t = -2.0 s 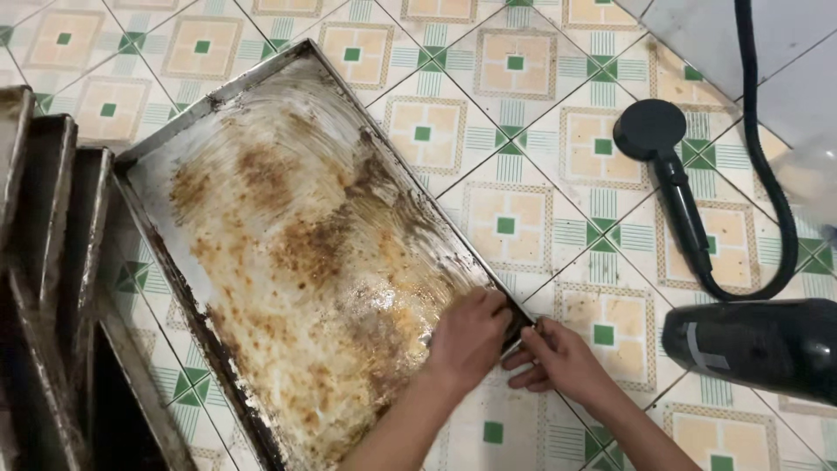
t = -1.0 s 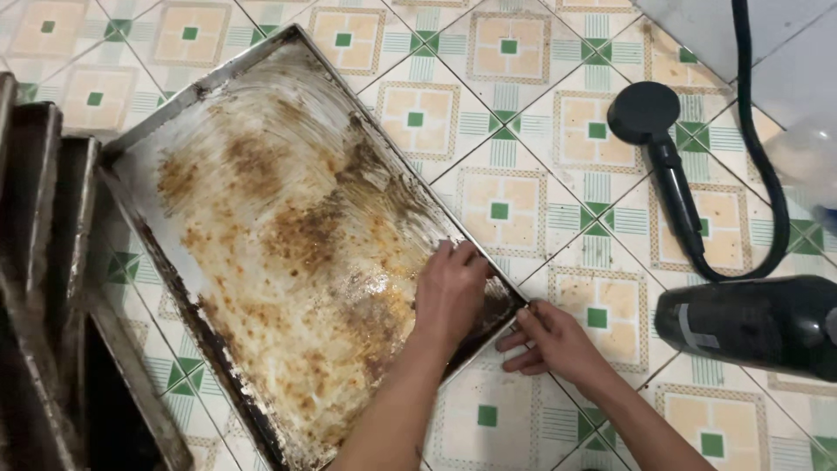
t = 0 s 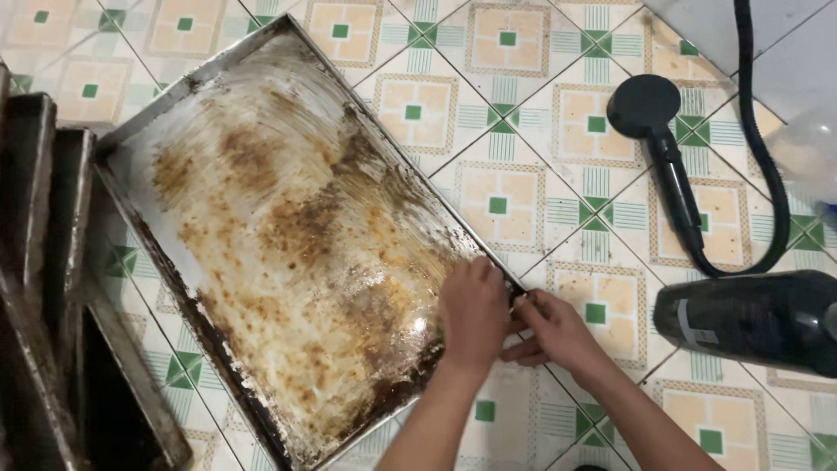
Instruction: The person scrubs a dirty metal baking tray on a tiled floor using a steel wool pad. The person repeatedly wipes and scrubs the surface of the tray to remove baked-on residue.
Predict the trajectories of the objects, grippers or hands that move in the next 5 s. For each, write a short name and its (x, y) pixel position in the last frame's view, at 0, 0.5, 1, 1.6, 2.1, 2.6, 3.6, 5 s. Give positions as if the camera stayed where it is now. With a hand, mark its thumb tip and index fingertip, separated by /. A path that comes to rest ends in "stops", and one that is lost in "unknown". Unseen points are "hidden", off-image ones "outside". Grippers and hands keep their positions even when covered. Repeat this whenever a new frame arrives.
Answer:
dirty metal baking tray: (301, 245) (313, 247) (296, 246) (305, 246) (296, 239) (301, 245) (305, 245) (353, 268)
steel wool pad: (487, 280) (486, 275) (455, 246) (489, 283) (457, 247) (464, 263) (445, 238) (480, 269)
left hand: (506, 290)/(497, 293) (493, 288)/(495, 290) (458, 249)/(462, 246) (512, 298)/(503, 297) (472, 258)/(470, 259) (480, 275)/(480, 275) (460, 236)/(459, 249) (488, 271)/(494, 268)
right hand: (510, 295)/(513, 318) (522, 299)/(523, 319) (511, 297)/(510, 314) (517, 298)/(516, 319) (516, 296)/(514, 315) (515, 295)/(511, 318) (514, 297)/(510, 309) (544, 318)/(566, 272)

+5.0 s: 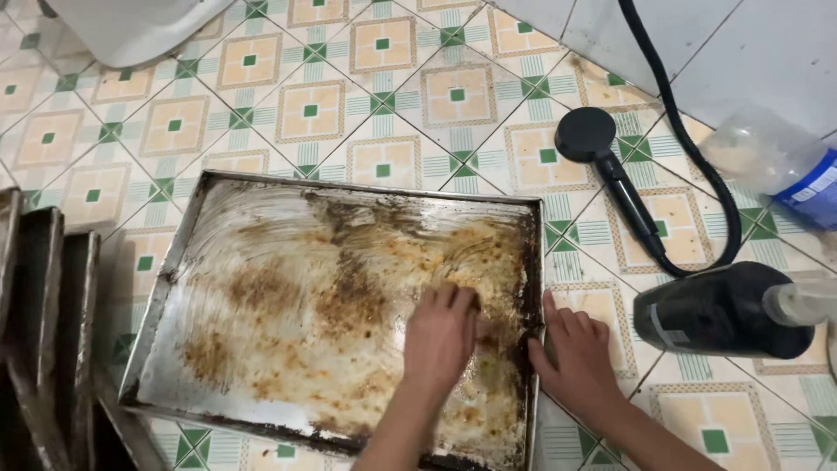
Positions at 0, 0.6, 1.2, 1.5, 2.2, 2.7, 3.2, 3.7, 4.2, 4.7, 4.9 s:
dirty metal baking tray: (344, 321) (345, 296) (345, 301) (345, 303) stops
steel wool pad: (460, 304) (514, 254) (515, 235) (515, 228) (517, 241) (513, 240) (516, 221) (506, 279) (492, 238) (509, 250) (482, 224)
left hand: (468, 304)/(473, 300) (509, 270)/(526, 261) (504, 244)/(523, 238) (503, 241)/(524, 234) (506, 254)/(528, 244) (500, 254)/(526, 248) (506, 233)/(527, 230) (509, 290)/(522, 279) (489, 243)/(504, 247) (495, 265)/(523, 251) (475, 227)/(489, 228)

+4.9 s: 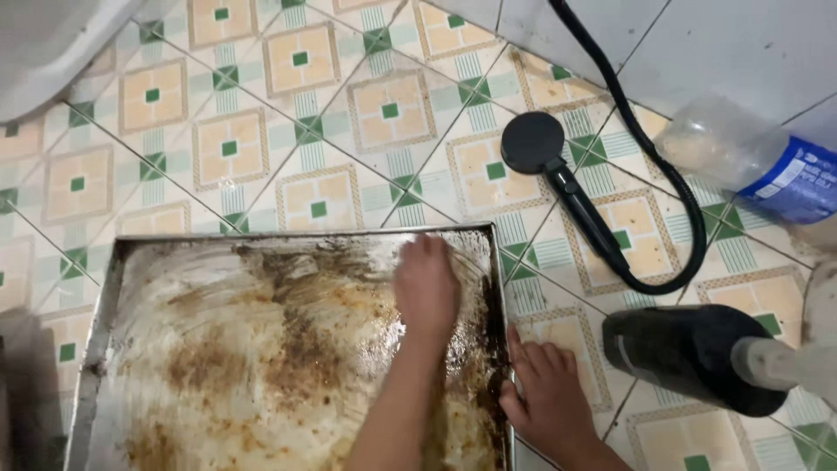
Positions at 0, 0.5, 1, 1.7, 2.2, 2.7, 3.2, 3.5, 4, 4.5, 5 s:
steel wool pad: (434, 255) (418, 244) (441, 251) (386, 256) (466, 311) (371, 273) (475, 317) (475, 303) (474, 324) (470, 275) (473, 299)
left hand: (426, 260)/(442, 258) (414, 253)/(423, 247) (432, 260)/(455, 257) (385, 258)/(390, 257) (452, 325)/(476, 326) (365, 286)/(377, 281) (456, 331)/(482, 330) (483, 320)/(486, 316) (484, 329)/(486, 334) (462, 291)/(480, 281) (465, 314)/(485, 309)

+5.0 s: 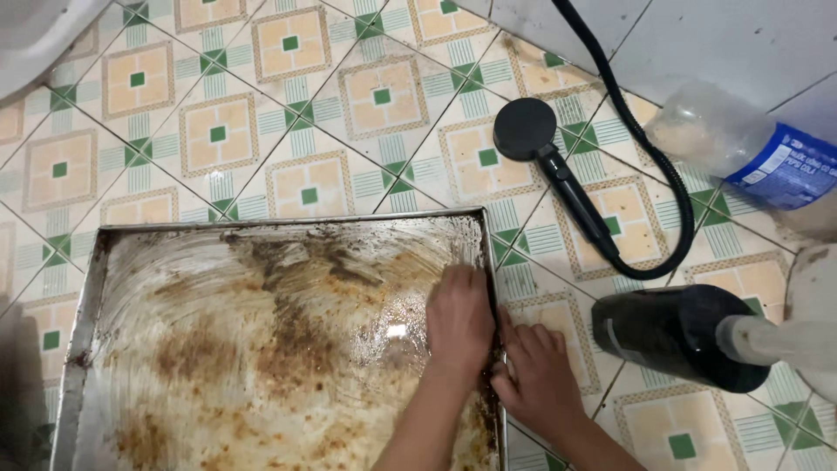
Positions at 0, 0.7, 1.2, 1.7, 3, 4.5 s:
dirty metal baking tray: (290, 358) (287, 356) (288, 358) (286, 355) (286, 357) (245, 396)
steel wool pad: (467, 284) (463, 249) (469, 298) (466, 310) (468, 267) (441, 335)
left hand: (458, 299)/(479, 294) (450, 268)/(471, 248) (472, 314)/(482, 305) (474, 321)/(482, 322) (479, 286)/(478, 272) (482, 319)/(469, 313)
right hand: (503, 367)/(501, 308) (502, 363)/(499, 311) (500, 362)/(502, 309) (498, 365)/(502, 310) (511, 360)/(513, 305) (489, 333)/(494, 289)

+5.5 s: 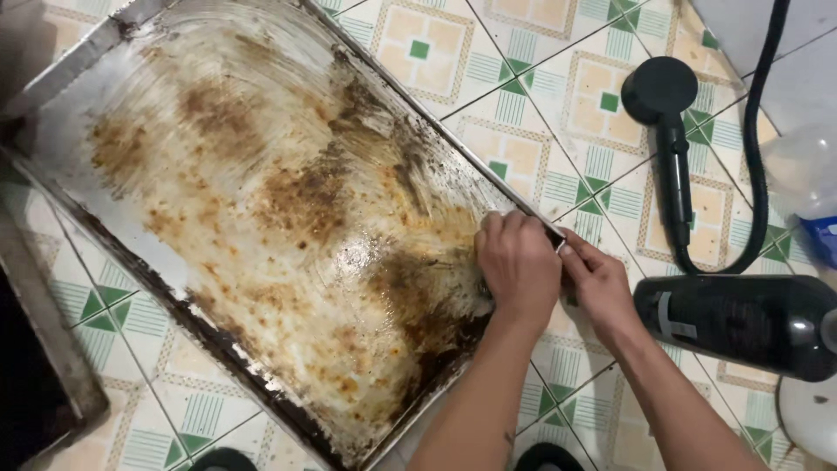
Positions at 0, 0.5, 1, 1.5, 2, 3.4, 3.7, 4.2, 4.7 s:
dirty metal baking tray: (281, 209) (277, 205) (280, 206) (278, 207) (279, 203) (274, 222) (276, 201) (295, 203) (324, 200)
steel wool pad: (504, 255) (484, 252) (518, 252) (519, 246) (525, 253) (456, 230) (469, 232) (459, 230) (428, 230)
left hand: (537, 232)/(538, 242) (521, 243)/(524, 245) (559, 258)/(552, 254) (564, 251)/(546, 255) (543, 250)/(562, 249) (479, 227)/(482, 219) (496, 226)/(505, 218) (456, 248)/(462, 225) (424, 238)/(437, 217)
right hand: (563, 257)/(560, 241) (560, 248)/(556, 231) (563, 247)/(555, 236) (565, 251)/(557, 236) (559, 246)/(550, 233) (566, 267)/(576, 246) (557, 259)/(559, 236) (532, 264)/(554, 244) (514, 299)/(548, 243)

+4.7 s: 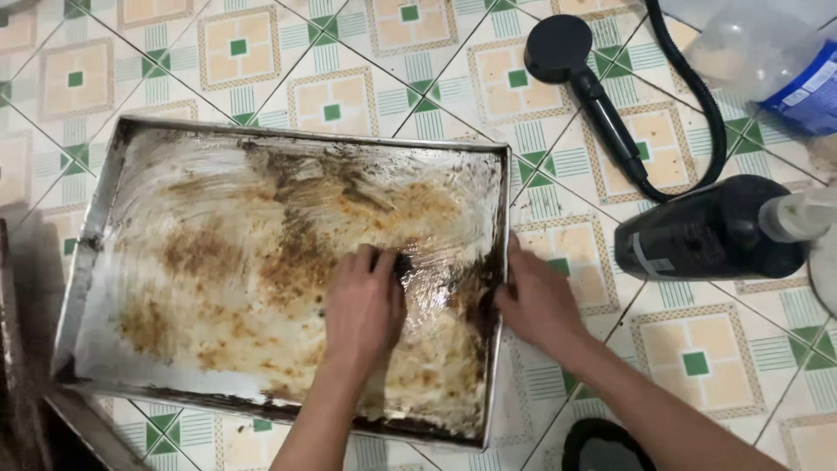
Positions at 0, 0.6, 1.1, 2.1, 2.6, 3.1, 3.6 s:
dirty metal baking tray: (296, 277) (306, 278) (341, 283) (351, 288) (356, 283) (328, 281) (322, 273)
steel wool pad: (390, 267) (438, 283) (439, 298) (321, 272) (395, 276) (487, 247) (461, 196)
left hand: (389, 276)/(394, 252) (471, 273)/(477, 277) (469, 292)/(470, 310) (326, 267)/(335, 272) (395, 282)/(420, 282) (516, 259)/(520, 254) (481, 185)/(492, 172)
right hand: (497, 295)/(509, 231) (509, 299)/(521, 249) (544, 275)/(551, 227) stops

